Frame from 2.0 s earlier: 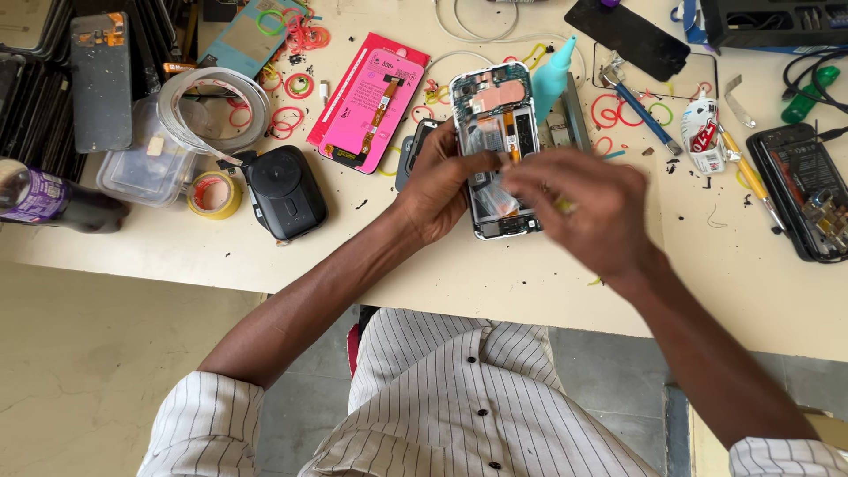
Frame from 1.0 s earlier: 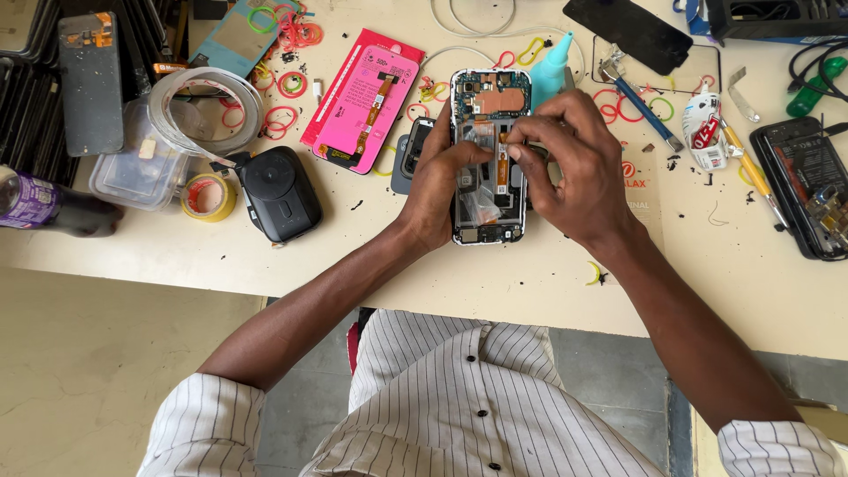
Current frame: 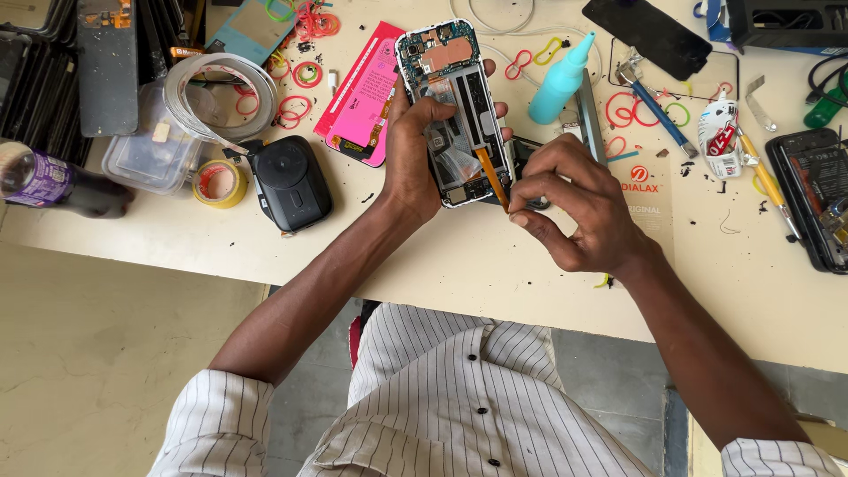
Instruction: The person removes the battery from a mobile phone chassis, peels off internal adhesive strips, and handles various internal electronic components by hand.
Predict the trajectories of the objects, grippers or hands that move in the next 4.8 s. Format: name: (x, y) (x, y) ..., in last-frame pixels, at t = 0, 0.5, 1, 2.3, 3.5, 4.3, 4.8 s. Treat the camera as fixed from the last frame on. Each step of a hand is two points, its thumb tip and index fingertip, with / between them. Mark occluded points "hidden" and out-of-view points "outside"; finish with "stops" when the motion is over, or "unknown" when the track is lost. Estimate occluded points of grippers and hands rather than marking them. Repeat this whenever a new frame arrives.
open phone chassis: (454, 114) (453, 114) (497, 128) (483, 130) (490, 134) (480, 135) (478, 136)
left hand: (445, 113)/(453, 55) (444, 112)/(458, 58) (451, 80)/(522, 75) (478, 122)/(487, 74) (509, 161)/(498, 81) (522, 165)/(514, 100) (500, 124)/(507, 104)
right hand: (514, 216)/(520, 207) (526, 242)/(529, 233) (517, 163)/(531, 135) (504, 196)/(525, 174) (535, 159)/(541, 156) (522, 198)/(542, 150) (533, 177)/(542, 143)

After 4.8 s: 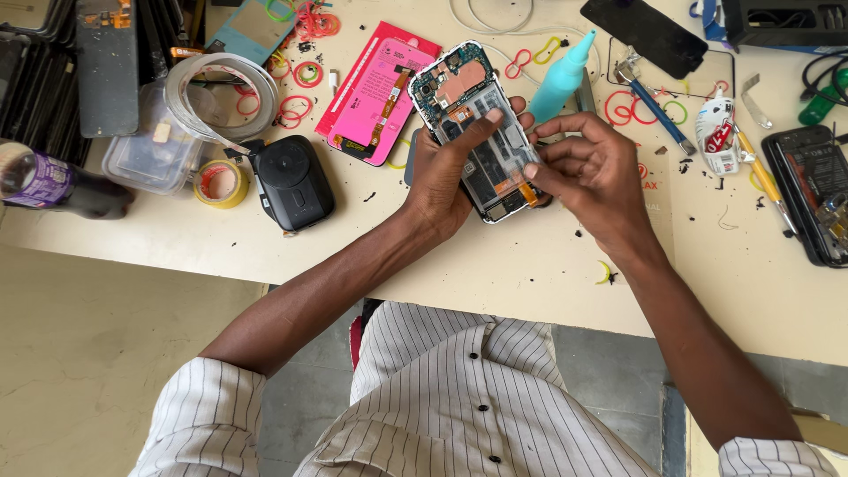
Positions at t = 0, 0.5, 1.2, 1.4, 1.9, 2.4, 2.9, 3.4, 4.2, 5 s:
open phone chassis: (477, 133) (507, 95) (408, 148) (416, 157) (397, 210) (476, 214) (477, 196) (476, 193) (451, 234) (484, 241)
phone battery: hidden (484, 163) (480, 122) (485, 130) (498, 136) (538, 127) (515, 183) (492, 196) (461, 242) (494, 248)
black phone back housing with gray cover: hidden (454, 117) (454, 117) (454, 117) (454, 117) (454, 117) (454, 117) (454, 117) (491, 151) (489, 106)
left hand: (500, 120)/(506, 101) (461, 63)/(456, 10) (352, 129)/(357, 80) (361, 138)/(371, 85) (376, 151)/(391, 129) (453, 135)/(472, 133) (463, 213)/(464, 123) (464, 224)/(464, 120) (418, 253)/(456, 162) (456, 257)/(493, 174)
right hand: (532, 173)/(541, 139) (630, 98)/(610, 81) (474, 187)/(496, 129) (486, 191)/(501, 115) (513, 179)/(542, 107) (600, 150)/(531, 125) (556, 236)/(538, 158) (517, 255)/(509, 202) (505, 201)/(512, 117) (500, 147)/(517, 110)

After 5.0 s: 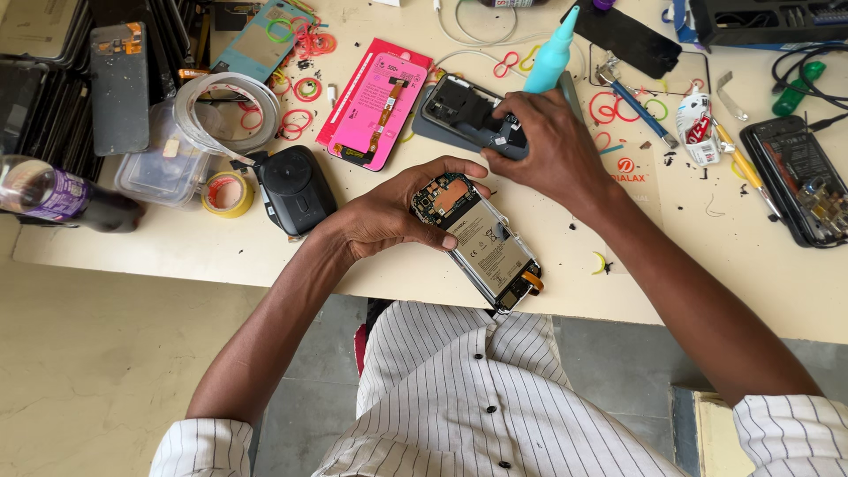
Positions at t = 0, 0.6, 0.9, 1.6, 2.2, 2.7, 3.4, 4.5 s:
open phone chassis: (477, 240) (463, 203) (469, 198) (496, 208) stops
phone battery: (488, 248) (475, 208) (481, 205) (503, 210) stops
black phone back housing with gray cover: (477, 117) (481, 103) (486, 103) (482, 106) (491, 100) (535, 95) stops
replacement display with pink backing: (378, 110) (378, 110) (378, 110) (378, 110) (415, 89) (538, 75) (517, 67) (527, 69)
left hand: (451, 257)/(484, 178) (445, 226)/(451, 137) (451, 227)/(438, 131) (414, 148)/(370, 107) (404, 141)/(360, 70) (522, 156)/(493, 63) (500, 146)/(482, 92) (499, 161)/(472, 82)
right hand: (489, 154)/(503, 118) (490, 144)/(505, 101) (494, 146)/(515, 102) (532, 103)/(518, 95) (523, 113)/(515, 105) (526, 118)/(526, 84) (509, 140)/(518, 117) (513, 145)/(510, 132)

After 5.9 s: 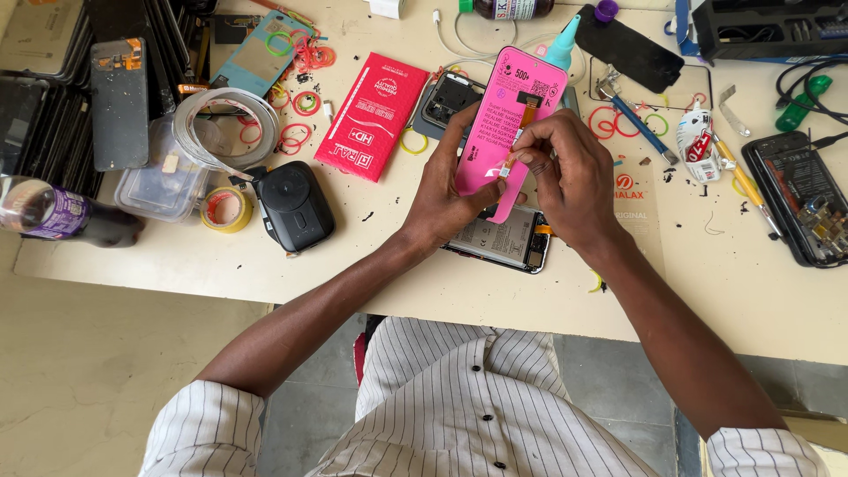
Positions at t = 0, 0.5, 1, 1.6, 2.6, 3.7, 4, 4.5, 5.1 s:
open phone chassis: (490, 238) (490, 238) (490, 238) (490, 238) (490, 238) (470, 221) (442, 208) (431, 196) (432, 195)
replacement display with pink backing: (509, 133) (458, 109) (475, 92) (529, 175) (538, 187) (523, 157) (523, 175) (537, 188) (551, 194)
left hand: (503, 191)/(488, 106) (478, 148)/(441, 89) (452, 128)/(451, 81) (501, 188)/(515, 124) (491, 166)/(480, 130) (461, 251)/(475, 170) (442, 239)/(446, 158) (439, 235)/(430, 111) (412, 222)/(418, 175)
right hand: (521, 144)/(529, 143) (564, 126)/(556, 117) (521, 144)/(539, 107) (523, 201)/(540, 200) (505, 242)/(503, 153) (504, 209)/(500, 144) (507, 226)/(491, 166) (525, 244)/(492, 178) (543, 254)/(506, 181)

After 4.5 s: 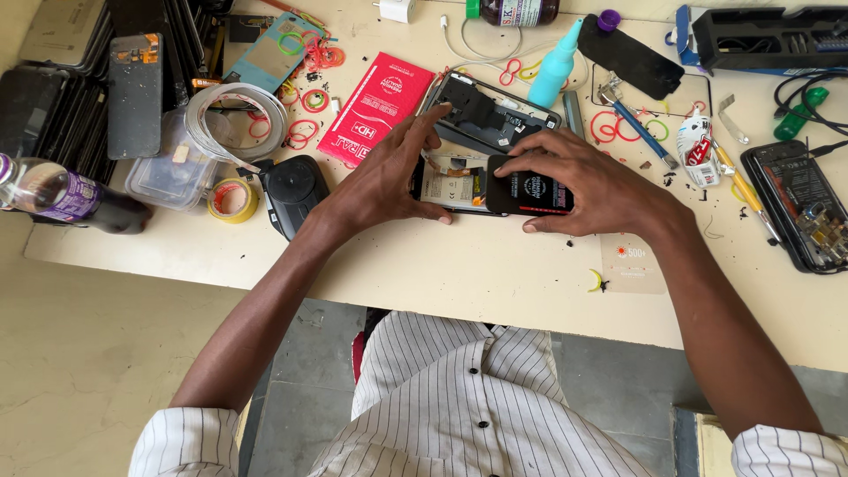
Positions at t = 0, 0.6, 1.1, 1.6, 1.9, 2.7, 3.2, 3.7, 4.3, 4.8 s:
open phone chassis: (445, 184) (446, 186) (429, 194) (435, 191) (432, 191) (426, 192) (425, 192) (432, 188) (441, 191) (441, 191)
replacement display with pink backing: (543, 186) (557, 191) (578, 197) (586, 199) (581, 198) (578, 197) (577, 195) (582, 194) (586, 194) (589, 197)
left hand: (448, 228)/(444, 108) (422, 216)/(429, 170) (423, 227)/(438, 132) (411, 226)/(436, 130) (414, 223)/(436, 130) (418, 222)/(439, 130) (420, 219)/(440, 130) (422, 216)/(444, 129) (394, 142)/(431, 138) (410, 155)/(435, 130)
right hand: (531, 239)/(501, 175) (548, 250)/(513, 179) (429, 197)/(419, 178) (441, 178)/(424, 171) (436, 181)/(422, 175) (436, 182)/(417, 173) (433, 186)/(422, 174) (438, 181)/(428, 175) (448, 189)/(436, 177) (452, 187)/(444, 173)

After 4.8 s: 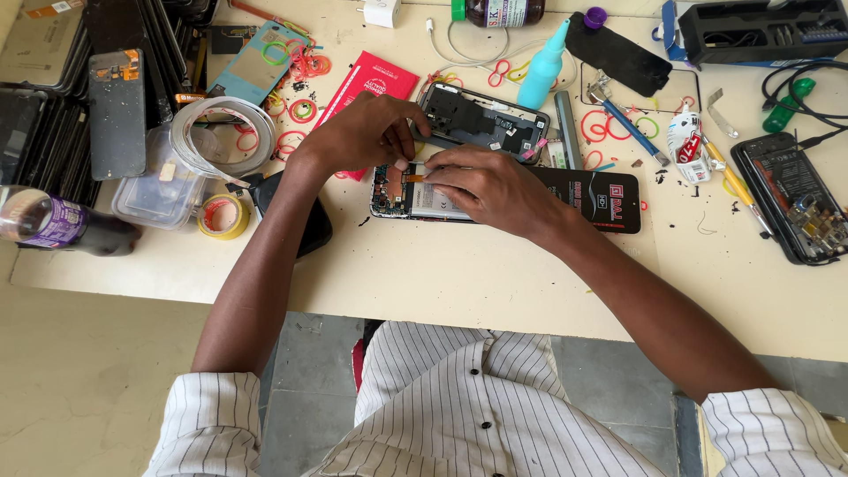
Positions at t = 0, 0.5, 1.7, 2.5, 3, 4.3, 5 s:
left hand: (397, 164)/(420, 138) (409, 159)/(429, 138) (394, 179)/(412, 137) (400, 173)/(422, 131) (398, 156)/(418, 131) (398, 192)/(403, 181) (397, 184)/(394, 190)
right hand: (440, 194)/(430, 181) (443, 192)/(429, 181) (441, 196)/(427, 185) (444, 195)/(430, 184) (445, 199)/(431, 185) (441, 204)/(436, 195) (451, 201)/(442, 194)

